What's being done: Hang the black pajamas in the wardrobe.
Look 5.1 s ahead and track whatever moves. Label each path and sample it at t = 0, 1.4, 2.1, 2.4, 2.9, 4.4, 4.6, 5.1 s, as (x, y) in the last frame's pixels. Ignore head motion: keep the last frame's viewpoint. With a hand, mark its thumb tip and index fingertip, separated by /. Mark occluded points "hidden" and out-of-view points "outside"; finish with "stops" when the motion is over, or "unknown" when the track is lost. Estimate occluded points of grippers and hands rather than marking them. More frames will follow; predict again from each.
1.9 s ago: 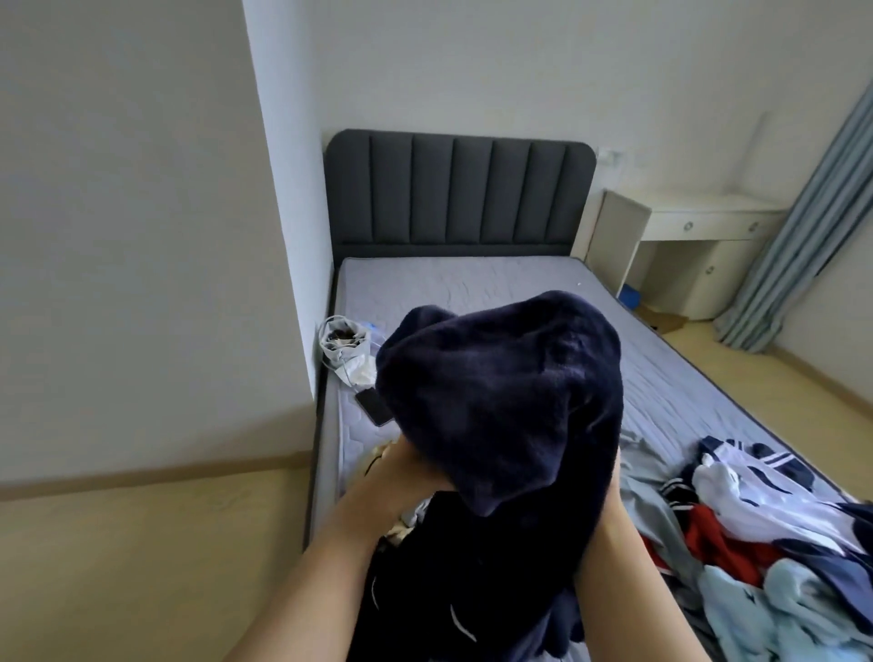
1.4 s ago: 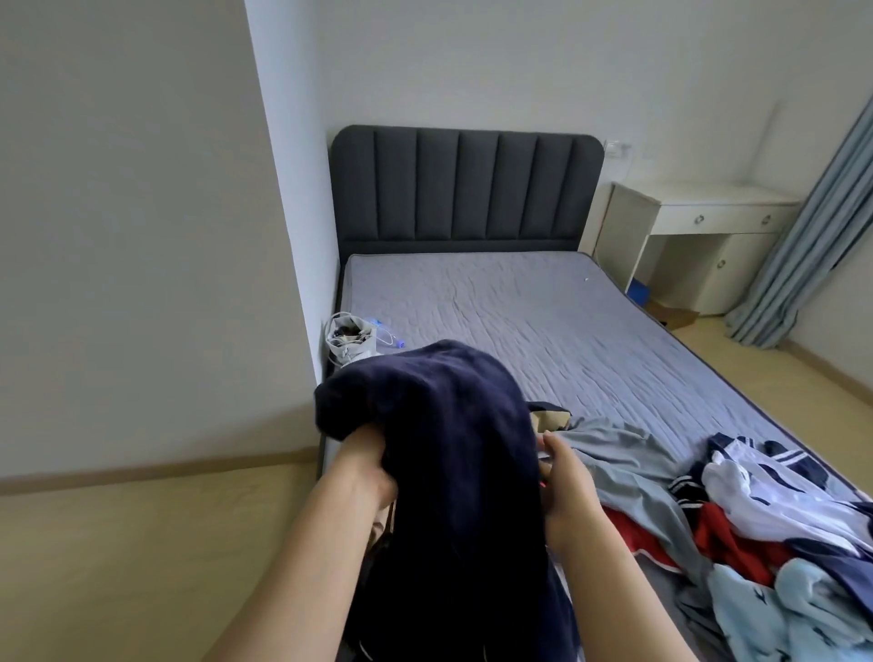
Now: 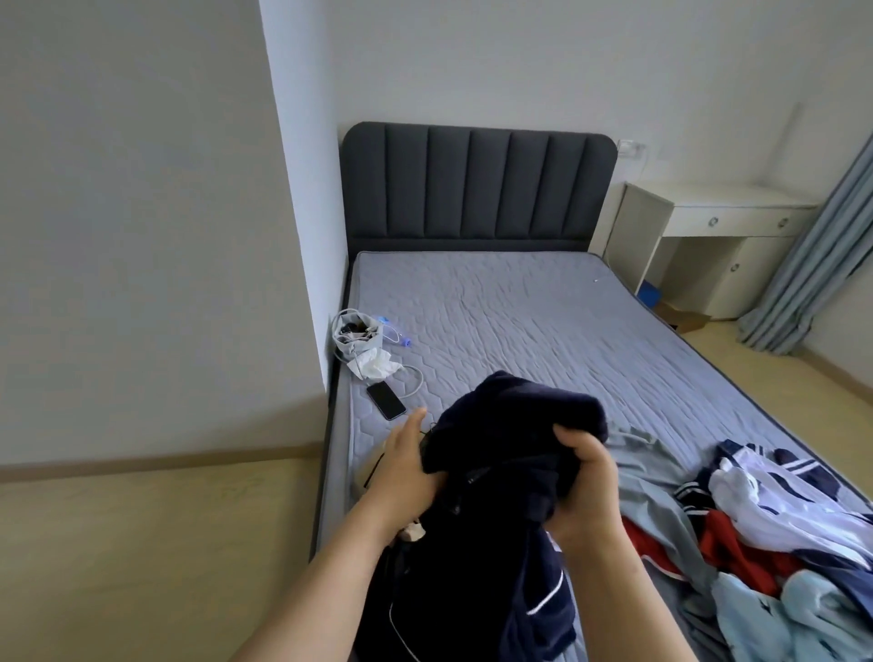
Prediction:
black pajama top: (484, 519) (497, 557) (484, 544) (474, 538) (458, 545) outside outside outside
left hand: (457, 459)/(444, 409) (501, 505)/(500, 466) (455, 466)/(462, 409) (424, 418)/(437, 422) (385, 435)/(408, 429) unknown
right hand: (545, 428)/(516, 422) (549, 410)/(529, 409) (568, 468)/(533, 444) (523, 458)/(510, 433) (522, 429)/(513, 406) outside outside outside

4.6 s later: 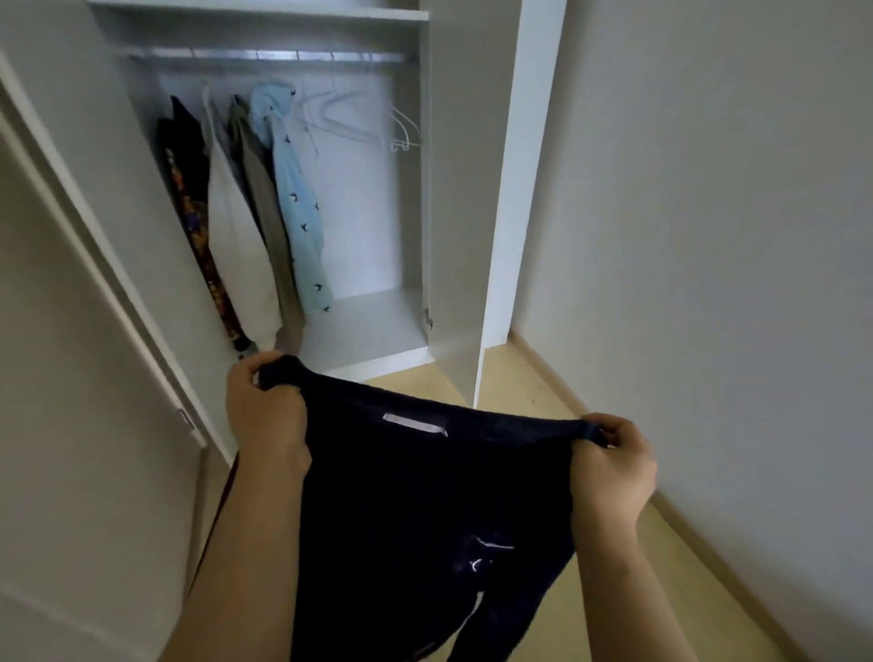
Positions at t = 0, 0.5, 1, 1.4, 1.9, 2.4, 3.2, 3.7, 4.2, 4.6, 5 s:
black pajama top: (423, 519) (465, 334) (397, 262) (336, 210) (301, 164) (302, 164) (298, 159) (302, 160) (306, 191) (332, 192) (345, 185)
white wire hanger: hidden hidden (307, 122) (307, 122) (307, 122) (307, 122) (304, 119) (309, 125) (341, 131) (352, 135) (347, 140)
left hand: (284, 385)/(277, 348) (349, 280)/(350, 253) (296, 231)/(290, 220) (268, 164)/(271, 154) (253, 116)/(266, 104) (252, 108)/(248, 114) (257, 112)/(255, 114) (273, 128)/(277, 122) (282, 156)/(286, 145) (319, 147)/(320, 133) (320, 143)/(323, 131)
right hand: (586, 449)/(578, 417) (537, 292)/(531, 273) (443, 224)/(437, 210) (379, 187)/(371, 173) (334, 144)/(332, 136) (299, 129)/(315, 125) (307, 111)/(305, 105) (321, 125)/(320, 126) (346, 154)/(353, 159) (364, 157)/(376, 162) (367, 160)/(376, 163)

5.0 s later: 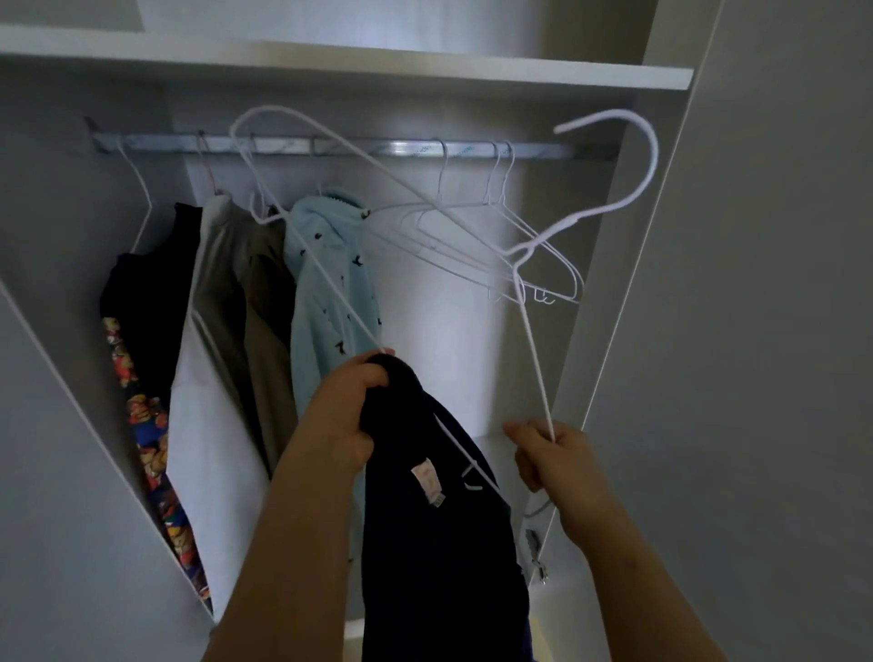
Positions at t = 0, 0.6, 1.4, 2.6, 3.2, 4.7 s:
black pajama top: (439, 532) (364, 547) (307, 593) (293, 542) (383, 568) (294, 570)
white wire hanger: (450, 314) (359, 319) (379, 390) (410, 497) (458, 460) (301, 438)
left hand: (389, 379)/(400, 357) (318, 404)/(323, 392) (234, 453)/(235, 447) (386, 429)/(392, 420) (408, 419)/(395, 409) (214, 441)/(195, 451)
right hand: (503, 423)/(533, 456) (426, 404)/(434, 420) (429, 359)/(414, 381) (411, 422)/(415, 463) (442, 377)/(446, 391) (455, 430)/(456, 421)

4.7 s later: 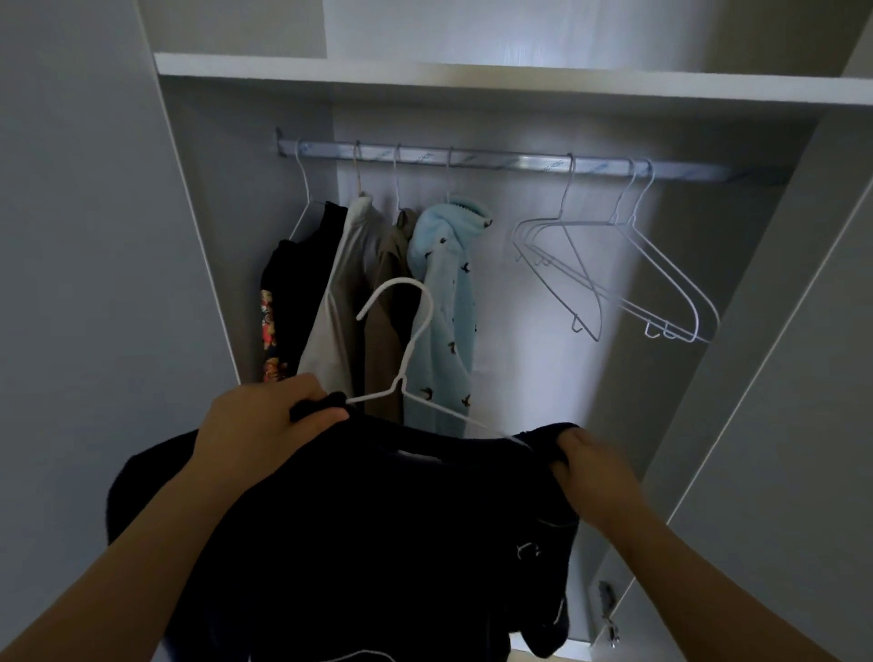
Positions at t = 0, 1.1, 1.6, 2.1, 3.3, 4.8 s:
black pajama top: (382, 539) (449, 545) (445, 543) (485, 580) (547, 455) (499, 383)
white wire hanger: (398, 423) (472, 399) (488, 398) (553, 472) (578, 316) (498, 211)
left hand: (339, 406)/(324, 411) (399, 373)/(384, 369) (422, 355)/(392, 372) (482, 431)/(470, 429) (502, 287)/(505, 285) (471, 256)/(473, 258)
right hand: (550, 450)/(551, 440) (536, 375)/(553, 405) (560, 402)/(564, 409) (535, 430)/(564, 450) (561, 315)/(566, 313) (502, 246)/(503, 238)

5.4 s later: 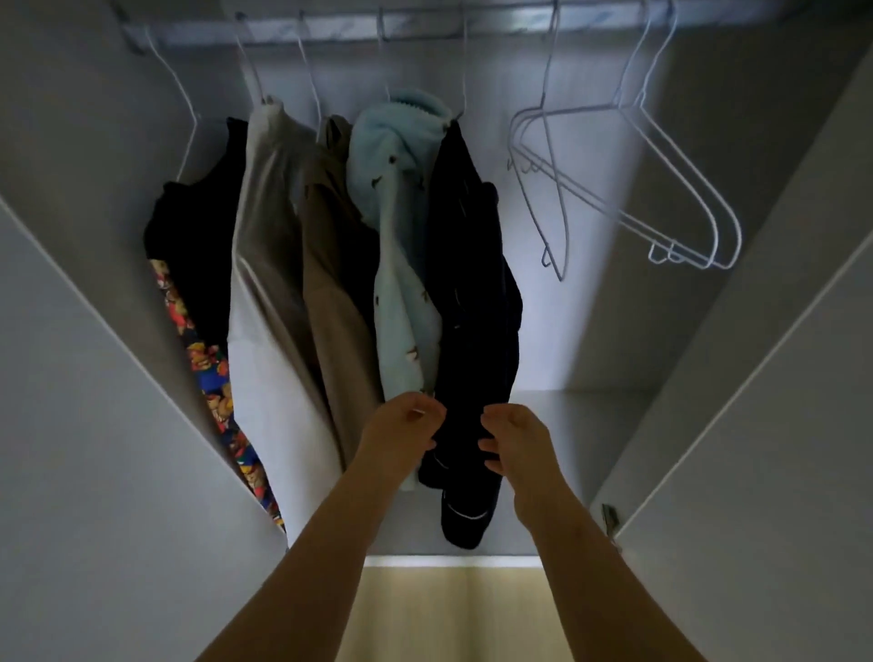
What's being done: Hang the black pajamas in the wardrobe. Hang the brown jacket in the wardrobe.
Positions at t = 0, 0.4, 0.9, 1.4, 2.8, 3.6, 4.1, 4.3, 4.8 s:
left hand: (437, 404)/(445, 409) (403, 549)/(403, 564) outside unknown
right hand: (483, 415)/(481, 417) (446, 593)/(440, 588) outside unknown

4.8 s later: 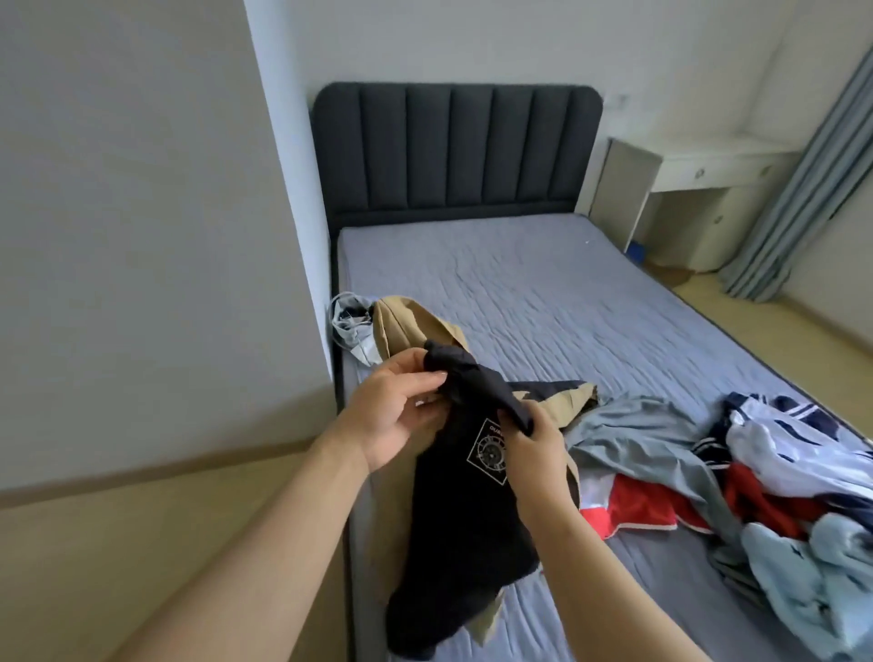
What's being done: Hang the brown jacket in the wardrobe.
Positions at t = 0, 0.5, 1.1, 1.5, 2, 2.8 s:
brown and black jacket: (457, 478) (487, 463) (495, 530) (532, 492) (514, 466) (477, 540)
left hand: (444, 377)/(452, 374) (437, 390)/(374, 325) (526, 418)/(527, 407) (529, 423)/(525, 369) (497, 294)/(520, 308) (424, 481)/(440, 472)
right hand: (500, 416)/(491, 413) (556, 375)/(552, 369) (507, 450)/(535, 404) (609, 444)/(603, 417) (575, 453)/(573, 430) (524, 473)/(516, 458)

